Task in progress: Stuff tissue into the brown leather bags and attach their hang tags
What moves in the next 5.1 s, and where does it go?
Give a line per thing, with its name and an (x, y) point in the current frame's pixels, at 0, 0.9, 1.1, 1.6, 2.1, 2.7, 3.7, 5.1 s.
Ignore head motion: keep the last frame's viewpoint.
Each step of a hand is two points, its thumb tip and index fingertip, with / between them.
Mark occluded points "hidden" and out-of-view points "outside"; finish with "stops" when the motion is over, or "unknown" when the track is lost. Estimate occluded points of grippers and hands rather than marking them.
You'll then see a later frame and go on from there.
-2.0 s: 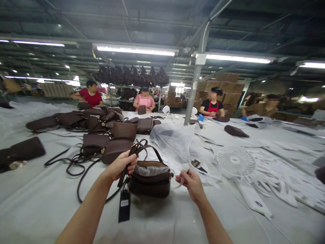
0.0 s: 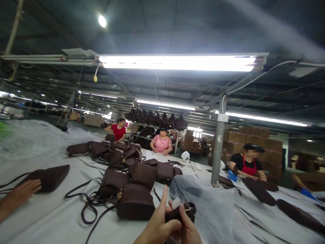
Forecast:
brown leather bag with strap and tag: (175, 234) outside outside outside outside outside outside outside
white paper strip: (176, 204) (184, 225) (182, 225) (183, 211) (189, 222) (188, 223) (191, 230) (185, 215)
left hand: (179, 227)/(169, 188) (180, 207)/(185, 212) (180, 206)/(184, 214) (182, 219)/(182, 204) (183, 228)/(188, 209) (182, 235)/(186, 216) (182, 235)/(187, 227) (180, 213)/(182, 215)
right hand: (179, 203)/(169, 214) (178, 224)/(179, 223) outside/(177, 221) (189, 215)/(189, 217) (187, 222)/(187, 214) (188, 224)/(187, 217) (189, 227)/(189, 223) (189, 202)/(188, 208)

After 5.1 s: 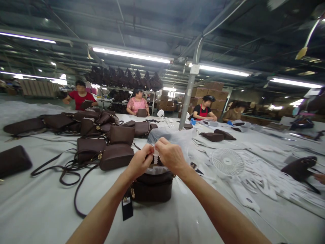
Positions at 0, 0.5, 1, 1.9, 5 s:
brown leather bag with strap and tag: (152, 186) (151, 185) (150, 184) (153, 178) (153, 181)
white paper strip: (155, 155) (156, 143) (152, 141) (161, 158) hidden
right hand: (159, 146)/(157, 150) (156, 130)/(157, 133) (152, 154)/(153, 137) (157, 154)/(156, 157) (144, 182)/(145, 181)

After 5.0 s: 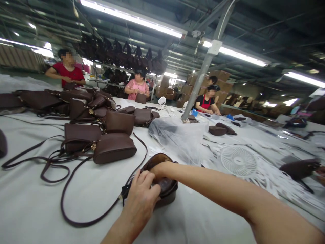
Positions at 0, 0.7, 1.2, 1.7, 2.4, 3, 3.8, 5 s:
brown leather bag with strap and tag: (160, 184) (163, 182) (164, 180) (158, 176) (161, 182) (162, 181) (175, 197) (174, 201)
left hand: (157, 194)/(158, 194) (170, 178)/(169, 180) (166, 171)/(167, 173) (154, 164)/(153, 170) (155, 160)/(156, 155) (156, 155)/(154, 150) (169, 167)/(170, 160) (182, 196)/(189, 193)
right hand: (147, 183)/(149, 182) (178, 167)/(177, 167) (164, 161)/(161, 162) (168, 173)/(162, 169) (177, 158)/(172, 152) (180, 163)/(177, 158) (193, 187)/(189, 178) (186, 192)/(182, 186)

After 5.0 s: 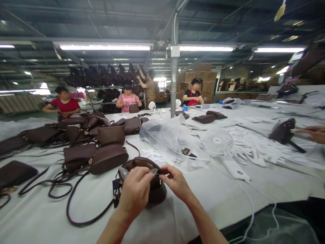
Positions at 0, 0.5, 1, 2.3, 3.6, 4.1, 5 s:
brown leather bag with strap and tag: (147, 183) (145, 187) (146, 187) (160, 178) (153, 184) (148, 185) (148, 187)
left hand: (148, 177)/(155, 173) (160, 185)/(166, 181) (148, 175)/(152, 176) (161, 182)/(163, 179) (153, 165)/(158, 161) (147, 161)/(147, 167) (142, 172)/(142, 176)
right hand: (160, 175)/(158, 172) (163, 184)/(162, 171) (155, 186)/(156, 170) (169, 167)/(171, 164) (170, 158)/(170, 163) (152, 176)/(158, 180) (152, 174)/(150, 173)

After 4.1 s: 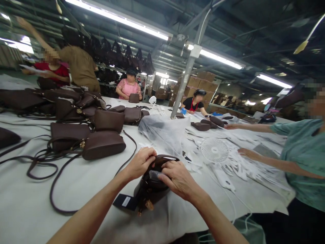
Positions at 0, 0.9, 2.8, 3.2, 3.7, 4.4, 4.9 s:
brown leather bag with strap and tag: (153, 183) (154, 185) (155, 184) (159, 195) (171, 197) (165, 194) (176, 188)
left hand: (156, 159)/(155, 165) (151, 169)/(150, 174) (178, 184)/(174, 187) (177, 183)/(175, 187) (151, 174)/(151, 183) (163, 192)/(169, 187) (180, 199)/(184, 202)
right hand: (158, 174)/(162, 179) (160, 173)/(155, 171) (180, 183)/(172, 165) (179, 188)/(179, 178) (193, 184)/(196, 186) (174, 179)/(172, 180) (190, 188)/(188, 190)

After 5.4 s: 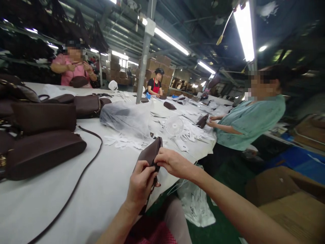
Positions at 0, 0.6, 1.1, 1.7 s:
left hand: (153, 171)/(157, 172) (148, 170)/(149, 168) (151, 167)/(153, 168) (146, 165)/(145, 159)
right hand: (158, 164)/(157, 169) (151, 169)/(147, 171) (155, 159)/(152, 153) (151, 152)/(153, 158)

